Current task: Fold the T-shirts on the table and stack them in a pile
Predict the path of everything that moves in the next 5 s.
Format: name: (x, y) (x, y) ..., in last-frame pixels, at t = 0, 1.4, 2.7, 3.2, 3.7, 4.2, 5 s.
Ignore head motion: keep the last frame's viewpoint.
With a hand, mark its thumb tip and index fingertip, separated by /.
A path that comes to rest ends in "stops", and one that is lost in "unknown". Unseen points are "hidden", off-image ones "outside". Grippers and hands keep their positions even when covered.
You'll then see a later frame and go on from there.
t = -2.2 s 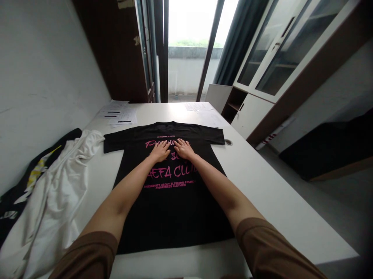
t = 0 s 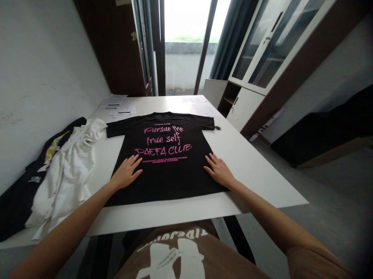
left hand: (141, 170)/(143, 159) (223, 186)/(229, 178) (216, 181)/(221, 181) (214, 183)/(220, 181) (212, 175)/(217, 175) (211, 176)/(217, 176) (211, 179)/(215, 178)
right hand: (205, 167)/(205, 156) (209, 130)/(212, 126) (212, 126)/(213, 125) (212, 126)/(214, 126) (211, 122)/(212, 121) (207, 128)/(210, 125) (206, 122)/(207, 121)

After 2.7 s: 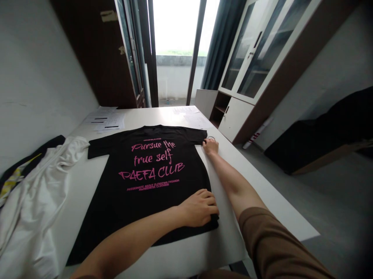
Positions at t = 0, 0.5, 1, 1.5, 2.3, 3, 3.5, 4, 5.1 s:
black T-shirt with pink lettering: (149, 177) (149, 177) (149, 178) (149, 178) (149, 178) (151, 178) (151, 178) (143, 180) (136, 182)
left hand: (211, 216)/(218, 215) (210, 218)/(216, 215) (207, 208)/(212, 207) (206, 209)/(212, 208) (206, 213)/(210, 210) (207, 213)/(211, 210) (206, 212)/(207, 209) (184, 214)/(185, 214) (158, 241)/(156, 226)
right hand: (205, 141)/(205, 140) (204, 141)/(207, 141) (204, 136)/(204, 135) (200, 143)/(203, 140) (198, 137)/(199, 135) (199, 134)/(198, 131) (196, 129)/(196, 124) (167, 124)/(168, 118) (136, 134)/(137, 128)

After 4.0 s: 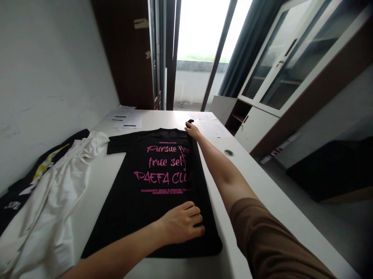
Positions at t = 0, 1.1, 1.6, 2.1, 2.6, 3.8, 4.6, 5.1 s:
black T-shirt with pink lettering: (159, 184) (149, 184) (150, 184) (151, 184) (153, 185) (153, 181) (153, 181) (150, 180)
left hand: (201, 230)/(201, 229) (171, 254)/(169, 237) (173, 238)/(170, 232) (172, 234)/(171, 229) (173, 236)/(181, 220) (171, 238)/(186, 220) (106, 207)/(107, 195) (106, 202)/(104, 203)
right hand: (185, 128)/(186, 122) (153, 136)/(154, 129) (166, 144)/(169, 139) (157, 143)/(157, 141) (164, 138)/(162, 136) (189, 161)/(188, 153) (134, 158)/(133, 151) (107, 151)/(114, 144)

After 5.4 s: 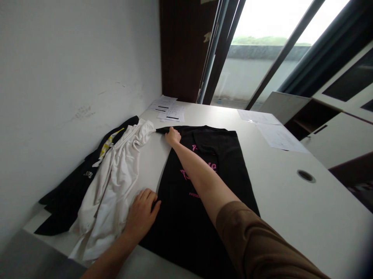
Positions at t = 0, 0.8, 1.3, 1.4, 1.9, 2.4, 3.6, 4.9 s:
black T-shirt with pink lettering: (201, 186) (220, 193) (222, 200) (222, 199) (221, 197) (219, 194) stops
left hand: (158, 201)/(158, 204) (218, 236)/(220, 219) (241, 277)/(255, 254) outside/(260, 269) (258, 273)/(268, 257) (257, 276)/(266, 253) (248, 260)/(261, 246) (214, 156)/(212, 148)
right hand: (168, 134)/(168, 132) (230, 127)/(229, 124) (241, 142)/(241, 143) (239, 142)/(239, 142) (244, 146)/(244, 142) (208, 153)/(208, 145) (218, 131)/(219, 126) (241, 161)/(240, 152)

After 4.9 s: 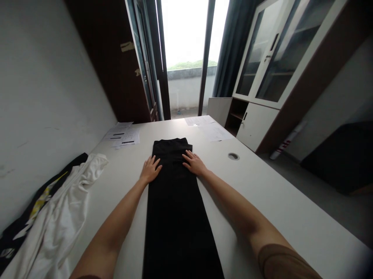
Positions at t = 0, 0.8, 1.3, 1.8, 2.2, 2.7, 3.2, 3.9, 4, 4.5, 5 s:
black T-shirt with pink lettering: (176, 201) (176, 201) (176, 201) (178, 204) (177, 205) (176, 202) (175, 206) (167, 253) (167, 243) (167, 215) (166, 209)
left hand: (161, 168)/(160, 161) (150, 256)/(163, 229) (134, 273)/(156, 246) (142, 252)/(164, 238) (148, 266)/(167, 254) (149, 267)/(166, 261) (147, 275)/(162, 259) outside outside (136, 191)/(148, 193) (137, 177)/(150, 173)
right hand: (183, 164)/(182, 156) (198, 207)/(189, 199) (209, 266)/(191, 247) (205, 267)/(189, 242) (206, 271)/(187, 251) (210, 271)/(190, 244) outside/(190, 260) outside outside (184, 187)/(180, 188) (182, 170)/(172, 176)

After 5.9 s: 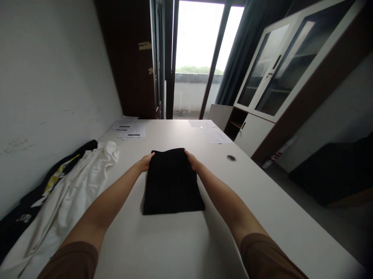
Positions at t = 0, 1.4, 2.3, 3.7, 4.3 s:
left hand: (156, 154)/(161, 158) (169, 163)/(170, 157) (164, 165)/(161, 158) (160, 190)/(164, 175) (158, 192)/(159, 177)
right hand: (184, 149)/(178, 154) (178, 158)/(177, 154) (176, 164)/(178, 157) (188, 175)/(185, 166) (170, 205)/(165, 184)

